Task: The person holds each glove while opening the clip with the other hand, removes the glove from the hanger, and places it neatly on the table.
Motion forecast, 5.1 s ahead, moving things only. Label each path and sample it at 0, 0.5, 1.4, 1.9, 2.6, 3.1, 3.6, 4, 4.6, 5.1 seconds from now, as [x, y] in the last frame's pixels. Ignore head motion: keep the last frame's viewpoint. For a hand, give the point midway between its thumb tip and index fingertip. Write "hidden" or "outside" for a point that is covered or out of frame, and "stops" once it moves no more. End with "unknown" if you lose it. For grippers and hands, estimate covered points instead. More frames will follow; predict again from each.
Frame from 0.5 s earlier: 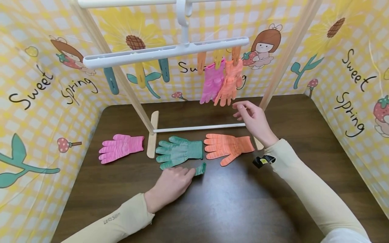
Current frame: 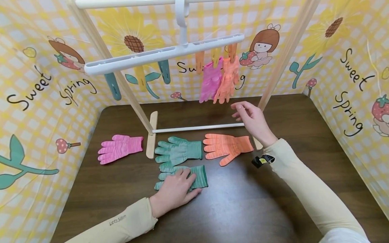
pink knit glove: [210, 82] [210, 82] [210, 82] [210, 82] [210, 82] [210, 82] [209, 78] [209, 79] [207, 86] [207, 93]
left hand: [190, 182] [188, 176] [187, 177] [192, 161] [193, 126] [193, 97] [201, 80] [202, 76] [202, 82] [202, 85]
right hand: [227, 106] [226, 109] [225, 112] [224, 107] [218, 88] [215, 75] [213, 67] [211, 64] stops

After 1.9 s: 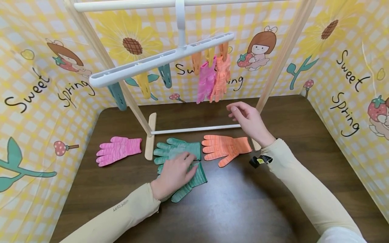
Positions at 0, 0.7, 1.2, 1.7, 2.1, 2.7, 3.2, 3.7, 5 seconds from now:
pink knit glove: [206, 82] [206, 82] [206, 82] [207, 79] [207, 80] [205, 87] [205, 94] [206, 98] [202, 107]
left hand: [191, 162] [192, 127] [191, 99] [199, 82] [200, 77] [201, 83] [200, 86] [201, 87] [195, 101]
right hand: [222, 108] [216, 90] [213, 77] [211, 68] [209, 65] [209, 64] [208, 64] [207, 65] [210, 60]

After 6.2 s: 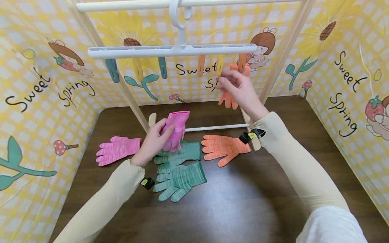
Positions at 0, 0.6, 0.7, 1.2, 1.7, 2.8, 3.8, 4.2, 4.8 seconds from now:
pink knit glove: [175, 130] [154, 140] [149, 140] [129, 145] [130, 160] [122, 172] [110, 174] stops
left hand: [168, 127] [149, 136] [144, 138] [126, 148] [122, 162] [120, 172] [160, 143] [183, 129] [205, 107]
right hand: [212, 77] [219, 98] [220, 99] [224, 105] [228, 109] [228, 111] [234, 94] [239, 80] [242, 64]

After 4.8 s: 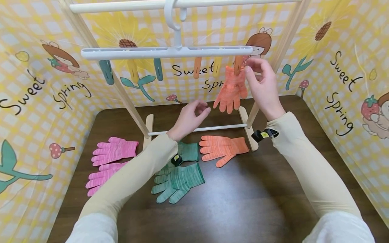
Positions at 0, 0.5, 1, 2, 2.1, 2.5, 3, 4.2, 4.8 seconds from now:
orange knit glove: [232, 89] [232, 88] [231, 90] [233, 96] [232, 97] [227, 103] [222, 114] [230, 165] [235, 180]
left hand: [202, 108] [216, 90] [222, 82] [223, 84] [223, 85] [221, 92] [214, 105] [230, 155] [236, 162]
right hand: [239, 64] [233, 62] [232, 61] [231, 62] [231, 62] [229, 62] [228, 64] [236, 101] [243, 119]

